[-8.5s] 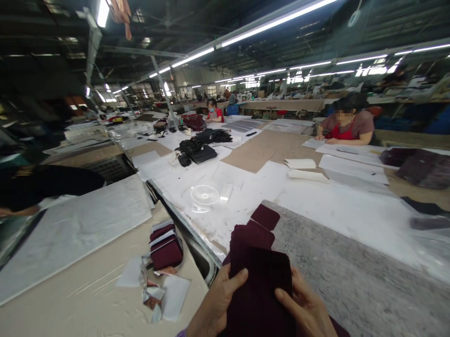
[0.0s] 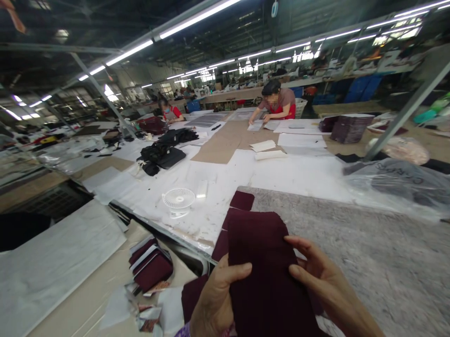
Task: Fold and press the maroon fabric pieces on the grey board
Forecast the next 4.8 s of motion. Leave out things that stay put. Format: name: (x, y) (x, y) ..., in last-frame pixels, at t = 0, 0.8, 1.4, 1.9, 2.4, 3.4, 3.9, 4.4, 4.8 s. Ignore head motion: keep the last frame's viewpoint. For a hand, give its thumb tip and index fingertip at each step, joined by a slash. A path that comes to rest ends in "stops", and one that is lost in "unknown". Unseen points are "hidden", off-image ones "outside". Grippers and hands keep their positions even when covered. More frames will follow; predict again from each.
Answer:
left hand: (255, 268)/(261, 244) (261, 272)/(265, 248) (259, 270)/(265, 249) (260, 264)/(265, 247) (259, 267)/(264, 244) (258, 265)/(264, 244) (259, 267)/(263, 247) (260, 271)/(267, 253) (261, 267)/(265, 246)
right hand: (290, 261)/(283, 241) (283, 259)/(284, 259) (287, 256)/(287, 255) (287, 251)/(292, 247) (286, 252)/(290, 258) (286, 249)/(292, 259) (291, 248)/(289, 236) (295, 249)/(287, 234) (299, 250)/(288, 232)

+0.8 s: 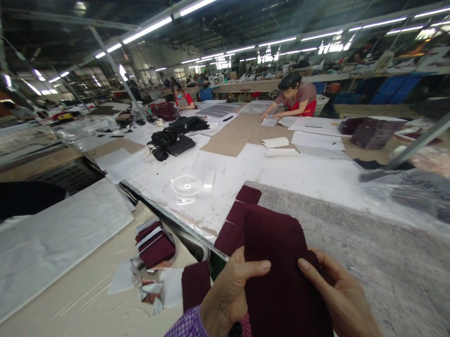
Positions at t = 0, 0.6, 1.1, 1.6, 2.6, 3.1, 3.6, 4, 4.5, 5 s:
stack of maroon fabric pieces: (283, 279) (281, 272) (281, 271) (279, 270) (280, 263) (281, 266) (285, 267) (284, 265) (279, 262) (276, 258)
left hand: (275, 268)/(280, 245) (273, 266)/(279, 246) (273, 260)/(279, 244) (273, 263)/(278, 241) (272, 260)/(278, 241) (272, 263)/(277, 244) (273, 267)/(281, 250) (275, 263)/(279, 243) (271, 258)/(275, 239) (244, 227)/(258, 219)
right hand: (298, 258)/(297, 258) (301, 256)/(300, 255) (302, 251)/(306, 247) (301, 252)/(303, 258) (302, 249)/(305, 260) (307, 249)/(304, 236) (313, 251)/(302, 234) (318, 252)/(303, 232) (305, 256)/(292, 240) (293, 249)/(286, 235)

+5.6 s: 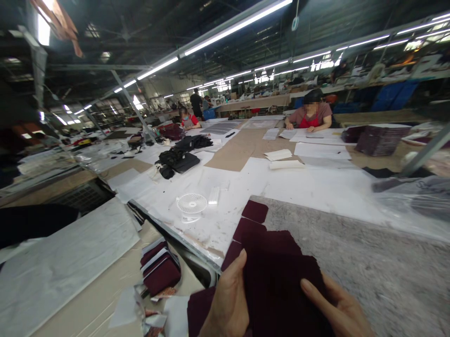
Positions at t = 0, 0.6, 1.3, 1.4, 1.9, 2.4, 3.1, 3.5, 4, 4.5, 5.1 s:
stack of maroon fabric pieces: (284, 287) (286, 289) (288, 295) (284, 291) (278, 291) (281, 294) (281, 293) (277, 293) (279, 296) (279, 293) (286, 285)
left hand: (247, 249)/(262, 239) (279, 286)/(274, 256) (278, 285)/(274, 257) (276, 279)/(272, 255) (269, 279)/(263, 253) (238, 249)/(250, 240) (233, 243)/(253, 235) (232, 245)/(246, 234) (229, 248)/(247, 235) (270, 286)/(261, 248) (279, 273)/(270, 246)
right hand: (301, 273)/(293, 258) (300, 278)/(297, 262) (306, 284)/(296, 264) (299, 285)/(295, 270) (292, 291)/(288, 281) (293, 282)/(288, 269) (297, 284)/(286, 270) (290, 279)/(282, 257) (290, 281)/(279, 266) (287, 279)/(282, 269) (298, 268)/(291, 259)

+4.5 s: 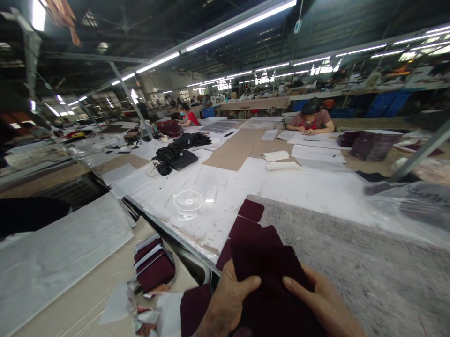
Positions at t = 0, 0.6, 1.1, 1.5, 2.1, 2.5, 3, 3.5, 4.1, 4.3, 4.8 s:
stack of maroon fabric pieces: (274, 288) (277, 282) outside (340, 332) (339, 331) (338, 331) (335, 332) outside stops
left hand: (266, 281)/(258, 244) (274, 269)/(267, 243) (319, 336)/(313, 319) (302, 336)/(300, 325) (283, 309)/(296, 308) (284, 310)/(298, 308) (295, 307)/(307, 303) (299, 302)/(306, 293) (302, 304)/(307, 291) (307, 304)/(307, 291) (306, 304)/(306, 290)
right hand: (282, 275)/(278, 266) (293, 265)/(286, 256) (342, 305)/(337, 308) (331, 303)/(328, 305) unknown

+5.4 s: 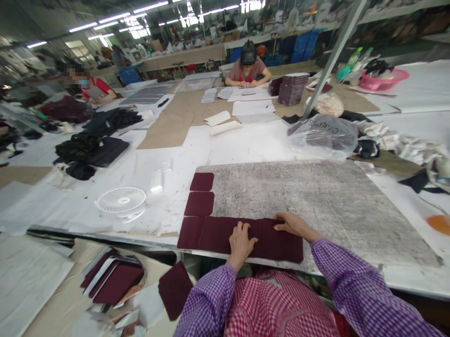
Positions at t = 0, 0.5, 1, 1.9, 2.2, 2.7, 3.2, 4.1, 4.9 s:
right hand: (276, 225)/(277, 222) (281, 226)/(281, 223) (280, 227)/(281, 225) (283, 227)/(282, 223) (287, 229)/(282, 224) (289, 230)/(280, 224) (288, 230)/(282, 220) (296, 231)/(287, 221) (293, 230)/(287, 221)

